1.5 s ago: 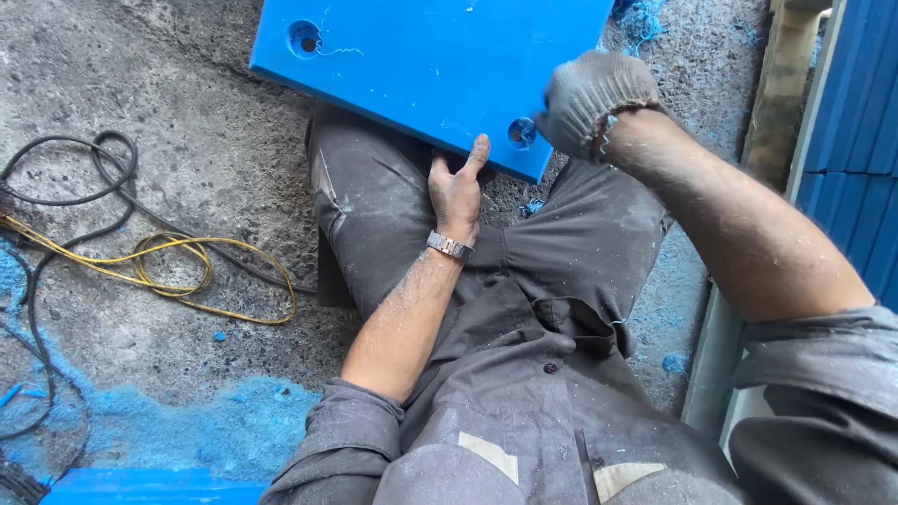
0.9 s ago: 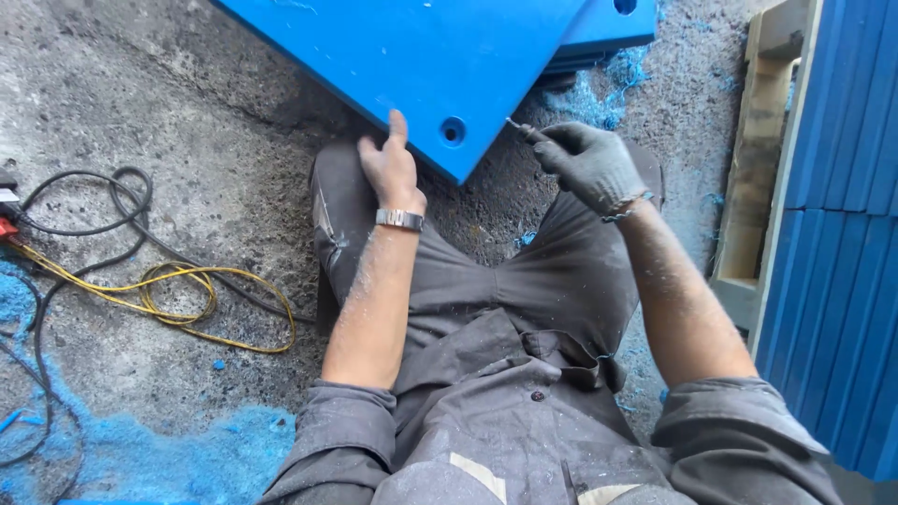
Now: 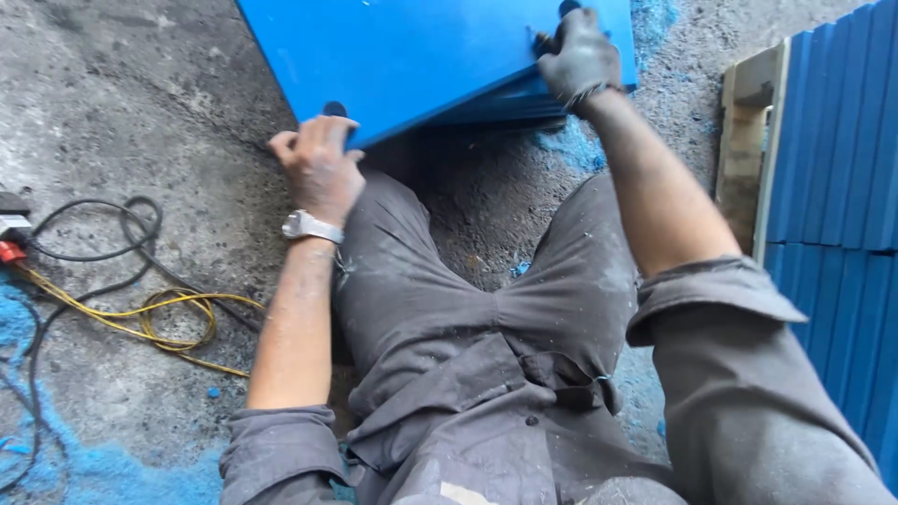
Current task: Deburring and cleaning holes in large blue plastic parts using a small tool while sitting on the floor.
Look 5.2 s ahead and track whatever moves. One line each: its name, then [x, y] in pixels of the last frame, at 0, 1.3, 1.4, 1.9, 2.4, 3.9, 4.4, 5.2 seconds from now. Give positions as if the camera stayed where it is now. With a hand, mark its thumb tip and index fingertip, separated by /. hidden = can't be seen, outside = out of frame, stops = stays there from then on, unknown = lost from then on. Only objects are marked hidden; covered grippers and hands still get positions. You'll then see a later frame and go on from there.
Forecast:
small dark-handled deburring tool: [543, 43] [540, 201] [540, 215] [514, 200] [582, 131] [627, 131] [605, 115] [597, 133]
blue plastic plate with four holes: [421, 42] [412, 140] [411, 140] [409, 129] [416, 104] [473, 111] [465, 110] [463, 117]
left hand: [362, 153]/[354, 129] [480, 216]/[476, 216] [481, 215]/[476, 219] [479, 218]/[479, 222] [485, 224]/[466, 225] [517, 235]/[510, 172] [509, 188]/[546, 158] [506, 192]/[549, 164]
right hand: [549, 50]/[562, 6] [546, 203]/[565, 198] [544, 223]/[569, 226] [514, 201]/[540, 195] [575, 143]/[589, 126] [629, 145]/[645, 130] [617, 103]/[623, 87] [596, 91]/[625, 92]

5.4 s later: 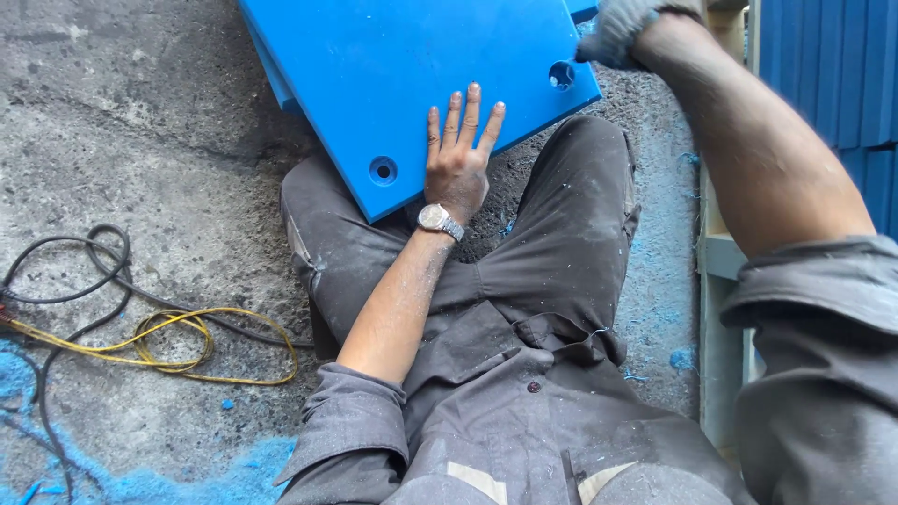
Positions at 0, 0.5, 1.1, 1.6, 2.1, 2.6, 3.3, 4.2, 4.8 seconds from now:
small dark-handled deburring tool: [584, 55] [496, 184] [621, 264] [687, 331] [671, 345] outside [808, 478] outside [614, 116]
blue plastic plate with four holes: [414, 67] [415, 54] [482, 113] [589, 187] [558, 194] [754, 340] outside outside hidden
blue plastic plate with four holes: hidden outside outside outside outside outside outside outside [454, 6]
left hand: [463, 143]/[501, 102] [350, 105]/[294, 103] [532, 241]/[506, 238] [482, 133]/[450, 100] [442, 62]/[419, 96] [666, 217]/[635, 222] [816, 388]/[787, 374] [633, 264]/[639, 274] [394, 145]/[364, 94]
right hand: [572, 48]/[607, 50] [472, 198]/[466, 195] [600, 266]/[591, 280] [665, 333]/[661, 347] [653, 349]/[645, 346] [783, 496]/[797, 487] [800, 465]/[818, 476] outside [594, 134]/[611, 98]

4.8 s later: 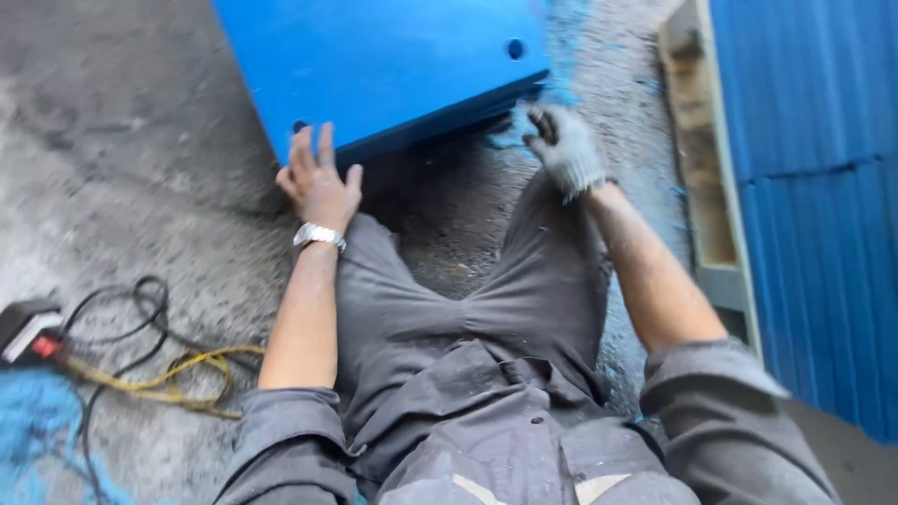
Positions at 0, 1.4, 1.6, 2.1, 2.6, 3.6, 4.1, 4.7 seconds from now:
small dark-handled deburring tool: [540, 121] [483, 133] [499, 143] [473, 150] [489, 138] [473, 113] [438, 174] [463, 144]
blue plastic plate with four holes: [386, 49] [344, 126] [343, 126] [346, 133] [348, 123] [377, 103] [354, 134] [361, 143]
left hand: [358, 168]/[326, 127] [427, 178]/[425, 192] [426, 178]/[429, 200] [425, 177]/[429, 190] [379, 180]/[354, 216] [405, 180]/[418, 179] [398, 173]/[406, 179] [400, 166]/[409, 183]
right hand: [526, 138]/[535, 107] [493, 136]/[498, 123] [497, 147]/[516, 140] [469, 145]/[495, 125] [494, 149]/[504, 134] [478, 122]/[485, 105] [441, 187]/[445, 169] [472, 147]/[481, 132]

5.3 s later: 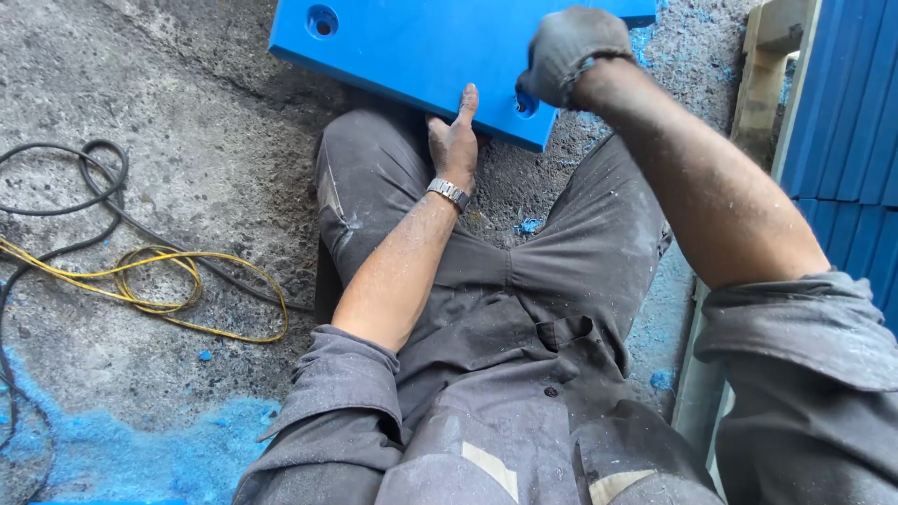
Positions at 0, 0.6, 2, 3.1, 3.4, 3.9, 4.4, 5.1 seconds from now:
small dark-handled deburring tool: [525, 93] [521, 105] [639, 25] [544, 109] [522, 144] [546, 131] [506, 170] outside
blue plastic plate with four holes: [435, 42] [451, 19] outside [474, 53] [472, 54] [472, 56] [466, 28] outside
left hand: [473, 88]/[466, 104] [464, 103]/[429, 113] [449, 77]/[460, 71] [474, 91]/[460, 102] [477, 89]/[460, 105] [469, 90]/[447, 105] [477, 103]/[409, 97] [449, 92]/[464, 96]
right hand: [524, 85]/[552, 75] [533, 130]/[530, 92] [630, 47]/[648, 9] [549, 112]/[556, 103] [532, 148]/[545, 147] [550, 122]/[571, 110] [506, 183]/[518, 154] outside

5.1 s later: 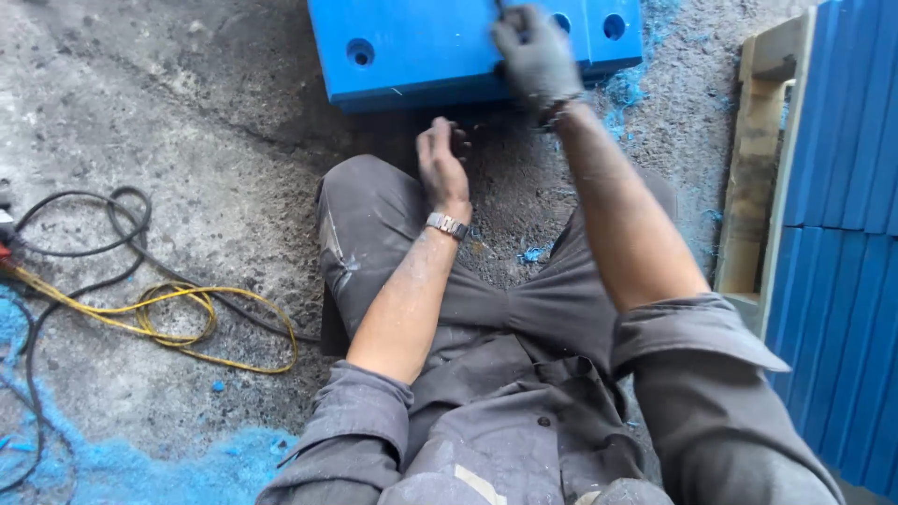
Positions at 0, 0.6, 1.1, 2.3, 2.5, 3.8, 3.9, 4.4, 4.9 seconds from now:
small dark-handled deburring tool: [502, 14] [467, 155] [506, 133] [504, 105] [520, 123] [579, 269] [668, 194] [562, 161] [673, 353]
blue plastic plate with four holes: [442, 31] [409, 62] [453, 68] [452, 82] [461, 82] [498, 121] [474, 142] [382, 204] [489, 242]
left hand: [430, 123]/[445, 125] [407, 139]/[397, 157] [419, 103]/[409, 112] [442, 99]/[429, 109] [445, 99]/[432, 109] [428, 225]/[437, 217] [393, 249]/[404, 242] [248, 289]/[272, 277] [335, 174]/[317, 182]
right hand: [493, 28]/[506, 21] [462, 166]/[486, 157] [506, 142]/[515, 128] [503, 108]/[525, 96] [518, 122]/[540, 115] [559, 272]/[554, 266] [643, 180]/[643, 197] [549, 190]/[564, 165] [647, 360]/[657, 342]

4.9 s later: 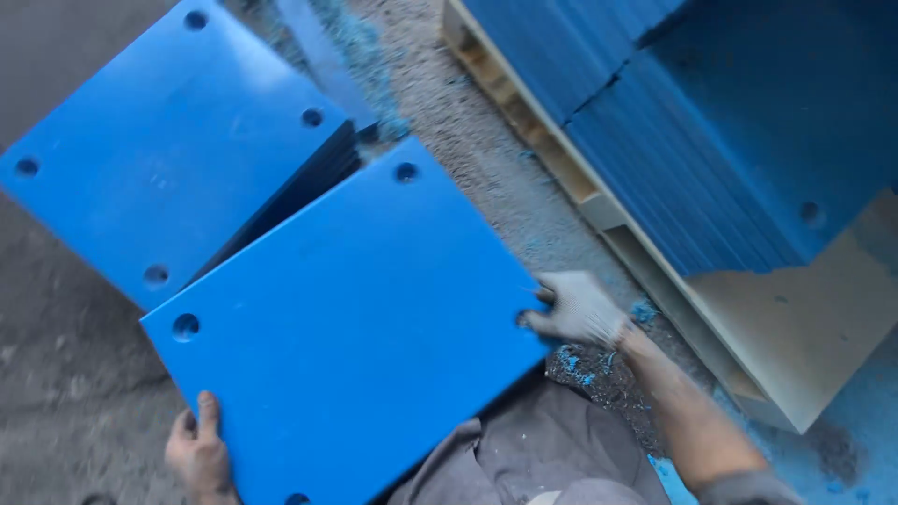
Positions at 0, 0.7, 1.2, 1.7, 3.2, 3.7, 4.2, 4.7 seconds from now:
small dark-handled deburring tool: [544, 293] [794, 291] [751, 260] [797, 175] [302, 242] [296, 241] [285, 234] [290, 233]
blue plastic plate with four holes: [351, 337] [761, 194] [837, 158] [802, 114] hidden hidden hidden hidden
blue plastic plate with four holes: [168, 147] [168, 147] [168, 147] [168, 147] [171, 245] [208, 249] [198, 260] [200, 262]
left hand: [207, 391]/[211, 401] [620, 209]/[588, 206] [597, 230]/[610, 242] [349, 266]/[372, 264] [220, 277]/[235, 279] [255, 258]/[259, 267] [261, 257]/[274, 266] [259, 258]/[275, 266]
right hand: [527, 318]/[532, 293] [773, 274]/[788, 268] [739, 240]/[749, 244] [798, 185]/[794, 177] [303, 251]/[297, 229] [308, 239]/[297, 233] [302, 230]/[301, 217] [299, 225]/[291, 213]

